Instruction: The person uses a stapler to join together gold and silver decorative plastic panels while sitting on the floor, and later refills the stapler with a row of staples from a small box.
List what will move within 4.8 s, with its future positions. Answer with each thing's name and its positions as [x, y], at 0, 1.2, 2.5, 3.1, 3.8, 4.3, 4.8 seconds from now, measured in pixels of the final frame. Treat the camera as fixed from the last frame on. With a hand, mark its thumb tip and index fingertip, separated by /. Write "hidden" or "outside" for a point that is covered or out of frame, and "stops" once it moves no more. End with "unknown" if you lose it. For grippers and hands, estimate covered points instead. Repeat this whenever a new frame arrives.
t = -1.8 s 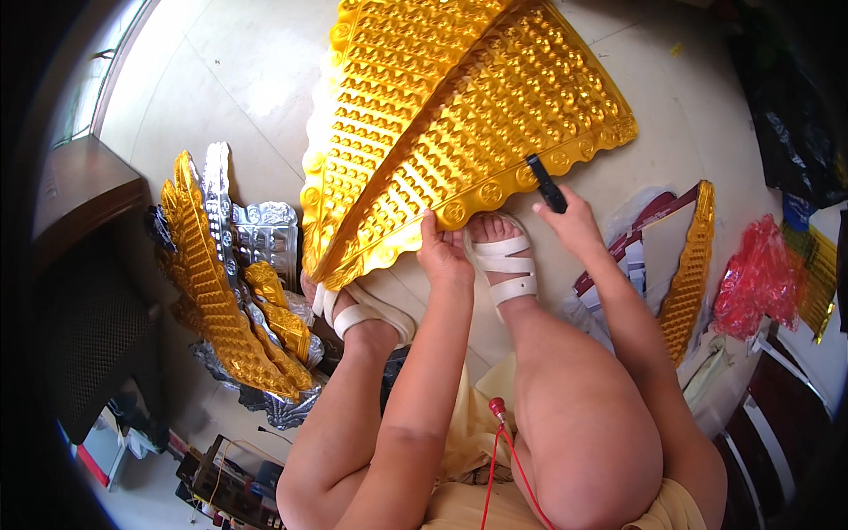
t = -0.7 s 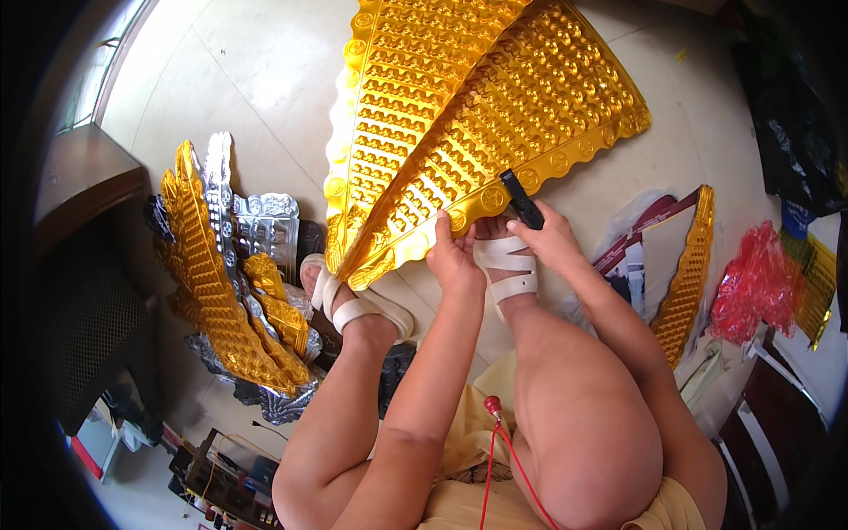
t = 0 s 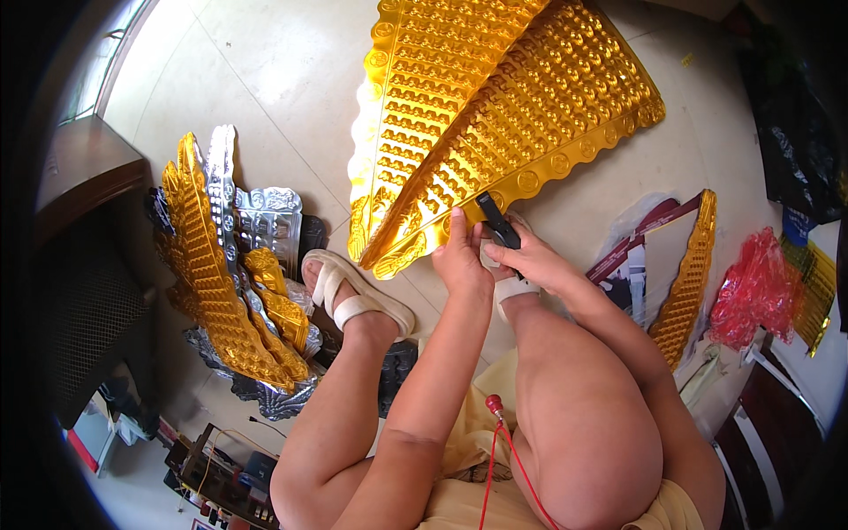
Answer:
folded gold panel assembly: [480, 119] [492, 110] [491, 121] [492, 120] [521, 90] [588, 63] [729, 40]
black stapler: [498, 221] [512, 253] [466, 275] [464, 270] [547, 244] [604, 279] [597, 291]
left hand: [458, 210]/[455, 212] [417, 242]/[411, 238] [410, 250]/[411, 248] [416, 247]/[409, 244] [392, 234]/[370, 218] unknown
right hand: [489, 245]/[494, 221] [499, 260]/[498, 272] [453, 297]/[474, 303] [451, 297]/[470, 298] [540, 278]/[565, 246] [593, 280]/[632, 259] [735, 235]/[742, 216]

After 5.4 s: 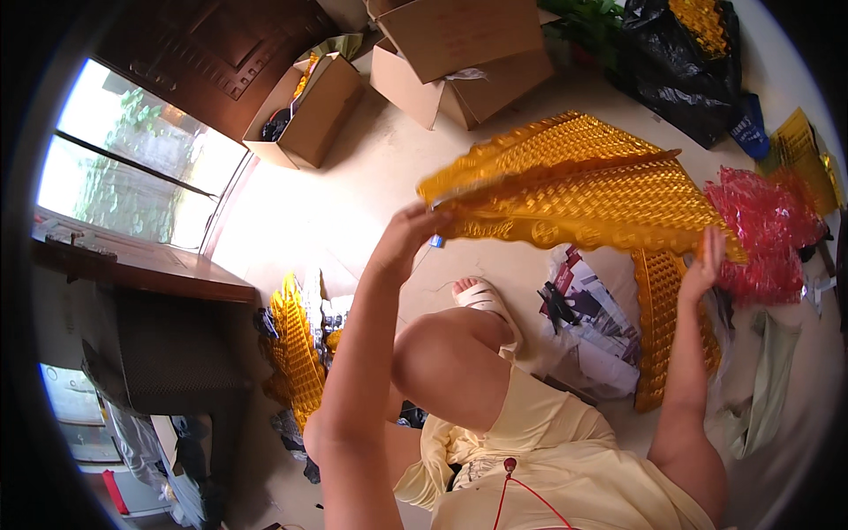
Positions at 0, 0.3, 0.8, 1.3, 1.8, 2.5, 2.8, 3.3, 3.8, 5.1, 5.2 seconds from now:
folded gold panel assembly: [583, 192] [612, 202] [581, 199] stops
gold triangular embossed panel: [297, 351] [297, 351] [297, 351] [297, 351] [287, 384] [287, 390] [286, 386] [254, 389] [286, 341] [374, 272] [376, 276]
left hand: [442, 212]/[449, 204] [378, 262]/[383, 261] [348, 408]/[352, 403] [369, 421]/[351, 427] [363, 421]/[334, 418] [344, 438]/[333, 433] [351, 441]/[331, 429] [291, 433]/[294, 436] [261, 312]/[249, 306] [425, 285]/[424, 283] [421, 304]/[418, 302]
right hand: [705, 251]/[710, 224] [635, 280]/[639, 265] [599, 281]/[600, 278] [513, 316]/[512, 311] [504, 354]/[506, 353] [516, 358]/[518, 358] [521, 359]/[524, 358] [507, 322]/[507, 319] [329, 349]/[310, 301] [402, 250]/[400, 241] [347, 313]/[337, 303]

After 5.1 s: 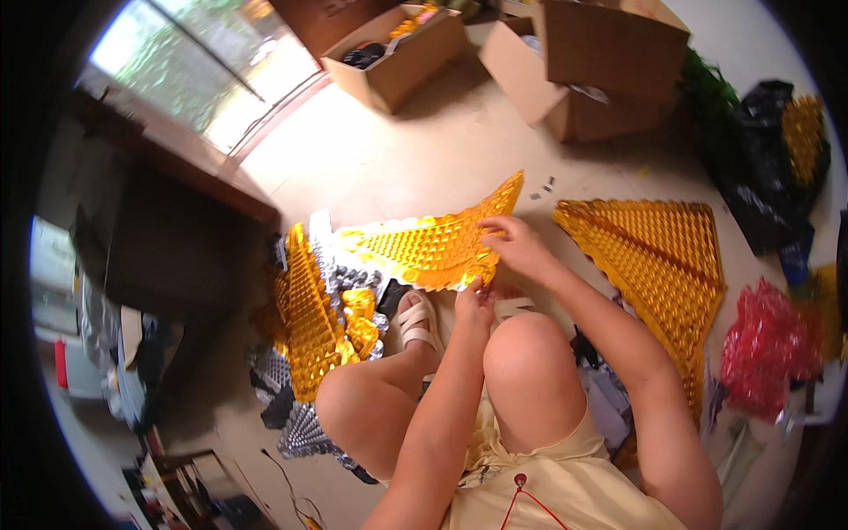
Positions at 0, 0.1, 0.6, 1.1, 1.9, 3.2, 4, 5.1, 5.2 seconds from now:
gold triangular embossed panel: [437, 246] [431, 249] [455, 253] [454, 255] [451, 252] [459, 249] [437, 216] [462, 236] [463, 236]
left hand: [476, 275]/[474, 271] [462, 291]/[458, 287] [488, 293]/[490, 290] [482, 297]/[483, 292] [472, 294]/[474, 289] [453, 288]/[471, 289] [406, 269]/[404, 273] [497, 279]/[494, 284] [497, 279]/[494, 284]
right hand: [483, 237]/[480, 226] [427, 294]/[412, 276] [511, 488]/[470, 474] outside/[461, 521] outside/[430, 528] [506, 277]/[518, 252] [499, 250]/[501, 237] [520, 273]/[520, 280] [520, 273]/[521, 281]

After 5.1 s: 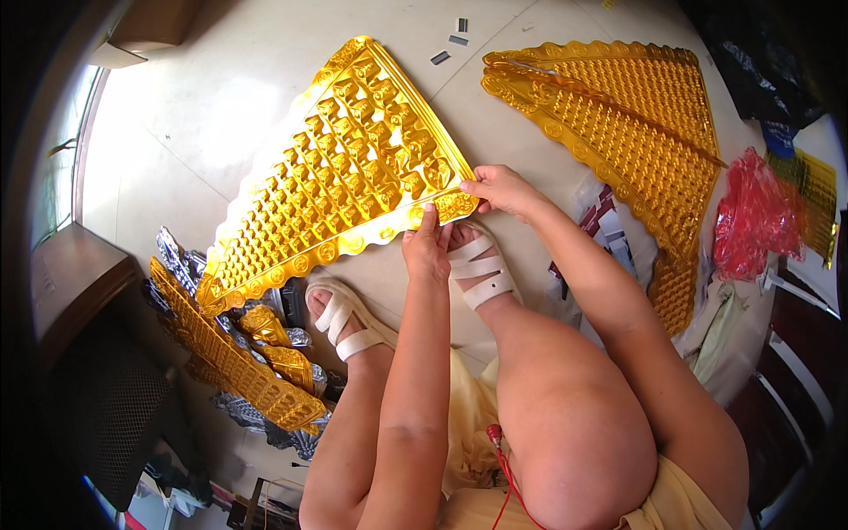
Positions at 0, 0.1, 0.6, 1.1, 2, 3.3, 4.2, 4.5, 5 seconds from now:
black stapler: [572, 263] [572, 263] [572, 263] [572, 263] [572, 263] [490, 232] [476, 200] [476, 197] [477, 193]
left hand: [428, 205]/[425, 207] [428, 204]/[425, 207] [437, 205]/[434, 204] [437, 207]/[433, 206] [428, 210]/[425, 205] [442, 197]/[436, 201] [445, 190]/[436, 192] stops
right hand: [460, 183]/[463, 191] [461, 184]/[465, 191] [464, 188]/[471, 189] [464, 187]/[468, 183] [576, 293]/[591, 260] [488, 255]/[497, 232] [468, 225]/[477, 207] [463, 219]/[473, 209] [462, 215]/[467, 209]

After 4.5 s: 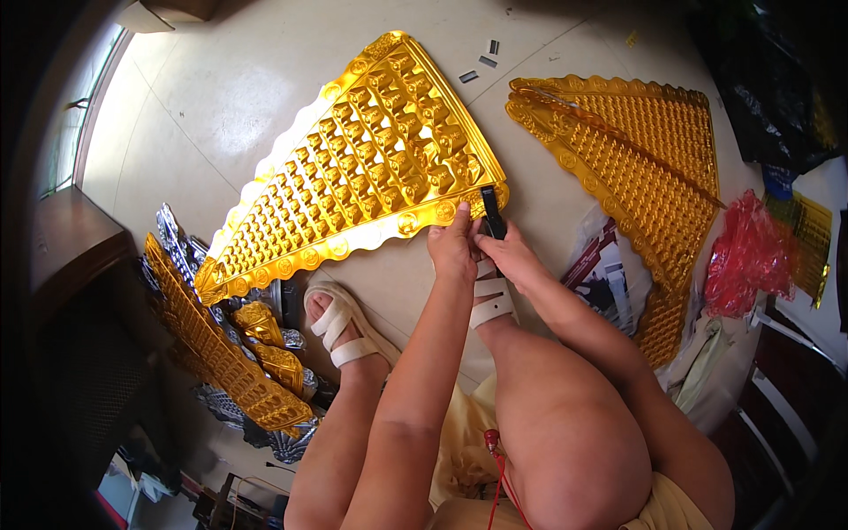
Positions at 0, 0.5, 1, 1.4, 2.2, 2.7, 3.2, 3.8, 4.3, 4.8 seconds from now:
black stapler: [493, 215] [495, 212] [505, 204] [511, 191] [492, 214] [489, 214] [488, 209] [486, 201] [507, 193] [470, 224]
gold triangular embossed panel: [371, 167] [369, 167] [361, 171] [365, 169] [384, 159] [391, 152] [393, 153] [394, 152] [404, 151] [420, 151]
left hand: [462, 201]/[453, 202] [465, 203]/[458, 204] [436, 205]/[440, 207] [383, 213]/[387, 215] [393, 203]/[401, 204] [403, 199]/[413, 202] [412, 203]/[416, 206] [414, 203]/[420, 208] [424, 210]/[423, 215] [438, 209]/[437, 221]
right hand: [477, 235]/[486, 227] [476, 231]/[481, 226] [488, 222]/[505, 217] [493, 209]/[507, 212] [478, 226]/[484, 230] [472, 224]/[480, 230] [469, 221]/[478, 227] [469, 220]/[484, 228] [489, 215]/[504, 216] [456, 238]/[464, 236]

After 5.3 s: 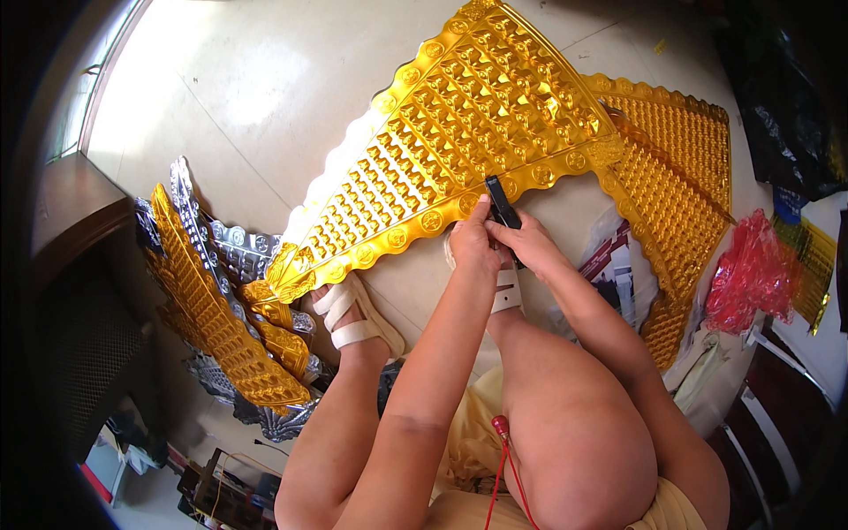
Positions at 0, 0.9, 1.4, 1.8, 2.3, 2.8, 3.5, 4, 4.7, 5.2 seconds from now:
black stapler: [502, 207] [534, 184] [526, 204] [498, 205] [510, 196] [515, 199] [517, 190] [502, 229] [480, 231] [475, 224]
gold triangular embossed panel: [464, 139] [474, 131] [490, 133] [498, 134] [498, 128] [502, 128] [501, 128] [508, 130] [498, 140] [498, 137]
left hand: [484, 196]/[485, 204] [394, 216]/[397, 217] [426, 207]/[427, 214] [439, 206]/[442, 212] [419, 216]/[425, 215] [414, 220]/[413, 217] [414, 220]/[413, 217] [425, 224]/[429, 223] stops
right hand: [488, 224]/[494, 228] [521, 205]/[535, 208] [511, 212]/[517, 215] [483, 222]/[495, 229] [501, 221]/[516, 218] [501, 212]/[511, 215] [506, 209]/[522, 206] [488, 241]/[490, 245] [460, 242]/[465, 252] [463, 246]/[469, 245]

